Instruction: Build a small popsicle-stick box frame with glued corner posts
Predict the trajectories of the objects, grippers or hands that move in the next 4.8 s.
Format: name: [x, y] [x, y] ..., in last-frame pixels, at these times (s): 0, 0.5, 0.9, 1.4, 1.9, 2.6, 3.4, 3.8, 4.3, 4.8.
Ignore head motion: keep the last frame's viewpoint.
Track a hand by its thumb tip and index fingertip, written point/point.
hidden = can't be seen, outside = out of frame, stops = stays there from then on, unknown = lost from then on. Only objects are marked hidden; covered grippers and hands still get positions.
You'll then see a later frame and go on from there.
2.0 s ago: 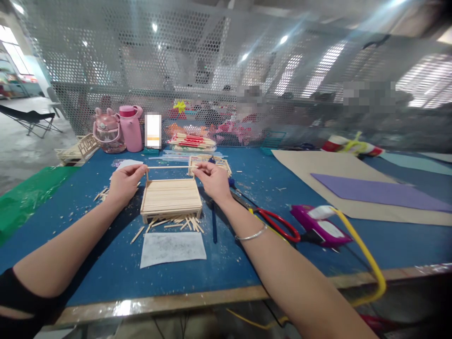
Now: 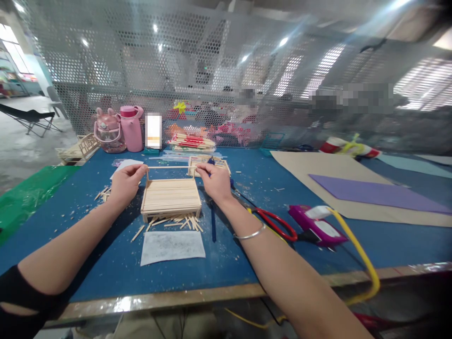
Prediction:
thin wooden stick: [172, 167] [174, 169] [170, 185] [171, 192] [179, 200] [189, 192] [172, 186] [170, 187] stops
blue-handled cutting pliers: [213, 218] [213, 218] [213, 218] [213, 218] [231, 209] [226, 164] [192, 187] [189, 191] stops
left hand: [146, 167]/[148, 168] [155, 174]/[160, 160] [169, 188]/[168, 189] [171, 192]/[171, 194] [176, 201]/[176, 202] [197, 195]/[191, 201] [172, 187]/[176, 199] [172, 189]/[178, 197] [173, 191]/[180, 197] [173, 194]/[180, 196]
right hand: [198, 168]/[193, 167] [193, 172]/[183, 172] [178, 188]/[168, 188] [211, 211]/[223, 221] [228, 208]/[232, 220] [198, 190]/[184, 181] [205, 209]/[191, 174] [202, 210]/[192, 171] [197, 210]/[188, 173] [199, 210]/[188, 179]

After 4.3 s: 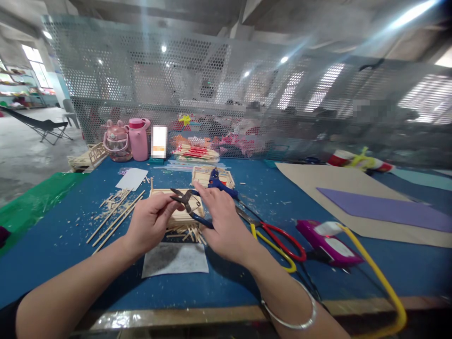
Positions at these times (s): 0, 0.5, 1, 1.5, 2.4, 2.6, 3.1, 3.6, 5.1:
blue-handled cutting pliers: [191, 202] [191, 203] [190, 204] [190, 204] [217, 214] stops
scissors with red and yellow handles: [260, 229] [260, 229] [260, 229] [260, 229] [260, 229] [257, 229] [271, 227] [199, 214] [195, 221]
left hand: [177, 201]/[183, 207] [176, 204]/[184, 207] [177, 203]/[183, 209] [177, 202]/[179, 213] [175, 198]/[182, 199] [176, 201]/[183, 202] [179, 201]/[185, 208] [177, 199]/[181, 202] [178, 210]/[187, 208]
right hand: [200, 221]/[191, 183] [202, 222]/[191, 189] [203, 222]/[191, 195] [202, 226]/[189, 199] [235, 219]/[234, 210] [262, 234]/[257, 220] [277, 239]/[263, 218] [188, 227]/[191, 203] [183, 245]/[186, 205]

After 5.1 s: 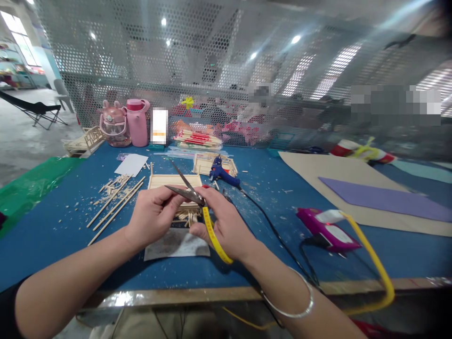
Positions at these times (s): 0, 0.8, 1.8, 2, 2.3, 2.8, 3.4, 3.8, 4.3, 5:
thin wooden stick: [182, 192] [187, 191] [181, 195] [181, 196] [185, 196] [185, 195] [186, 195] [238, 186] [213, 221] [202, 205]
scissors with red and yellow handles: [204, 206] [211, 201] [205, 208] [205, 208] [207, 207] [280, 239] [253, 217] stops
left hand: [182, 196]/[192, 194] [184, 195]/[190, 191] [181, 198]/[193, 198] [181, 199]/[193, 201] [183, 197]/[190, 202] [185, 199]/[196, 190] [165, 167]/[164, 170] [185, 195]/[183, 184] [180, 247]/[190, 206] [177, 246]/[189, 208]
right hand: [188, 231]/[190, 191] [192, 217]/[195, 189] [185, 238]/[191, 192] [184, 234]/[192, 191] [186, 222]/[192, 196] [285, 248]/[284, 237] [213, 209]/[206, 184] [210, 190]/[199, 197] [192, 231]/[191, 241] [187, 222]/[190, 233]

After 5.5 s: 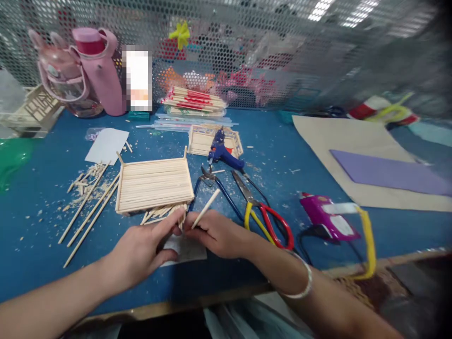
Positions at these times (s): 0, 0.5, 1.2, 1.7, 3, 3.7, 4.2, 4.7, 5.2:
thin wooden stick: [205, 210] [205, 211] [212, 217] [217, 230] [202, 217] [206, 216] [213, 218] [215, 216] [202, 216]
left hand: [169, 250]/[181, 210] [169, 249]/[181, 208] [170, 251]/[180, 208] [170, 251]/[179, 208] [175, 253]/[177, 241] [183, 255]/[181, 254] [181, 245]/[181, 257] [180, 249]/[181, 252] [174, 254]/[180, 239]
right hand: [184, 232]/[182, 239] [184, 231]/[186, 241] [188, 236]/[187, 246] [192, 240]/[190, 252] [183, 235]/[185, 244] [189, 240]/[187, 238] [194, 238]/[189, 236] [194, 235]/[191, 234] [184, 236]/[184, 243]

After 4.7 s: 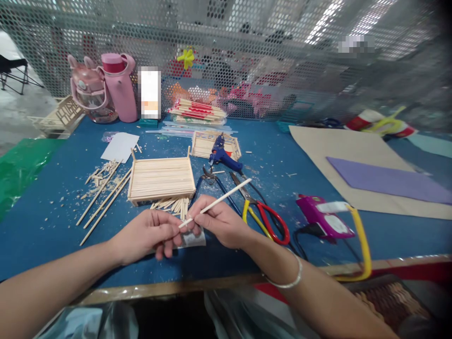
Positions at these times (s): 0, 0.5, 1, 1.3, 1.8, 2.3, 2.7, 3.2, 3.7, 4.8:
thin wooden stick: [215, 202] [204, 207] [211, 202] [217, 209] [204, 201] [187, 136] [163, 138] [159, 146] [163, 146] [164, 146]
left hand: [184, 229]/[184, 236] [178, 241]/[183, 230] [185, 236]/[186, 236] [181, 235]/[186, 234] [177, 236]/[179, 229] [108, 128]/[111, 120] [127, 144]/[136, 147] [130, 143]/[137, 146] [135, 145]/[138, 148] [134, 145]/[137, 148]
right hand: [196, 215]/[194, 218] [187, 223]/[187, 230] [194, 218]/[193, 219] [192, 223]/[194, 227] [187, 224]/[188, 229] [208, 161]/[202, 161] [187, 141]/[182, 144] [181, 147]/[175, 147] [189, 155]/[184, 140] [195, 152]/[189, 141]

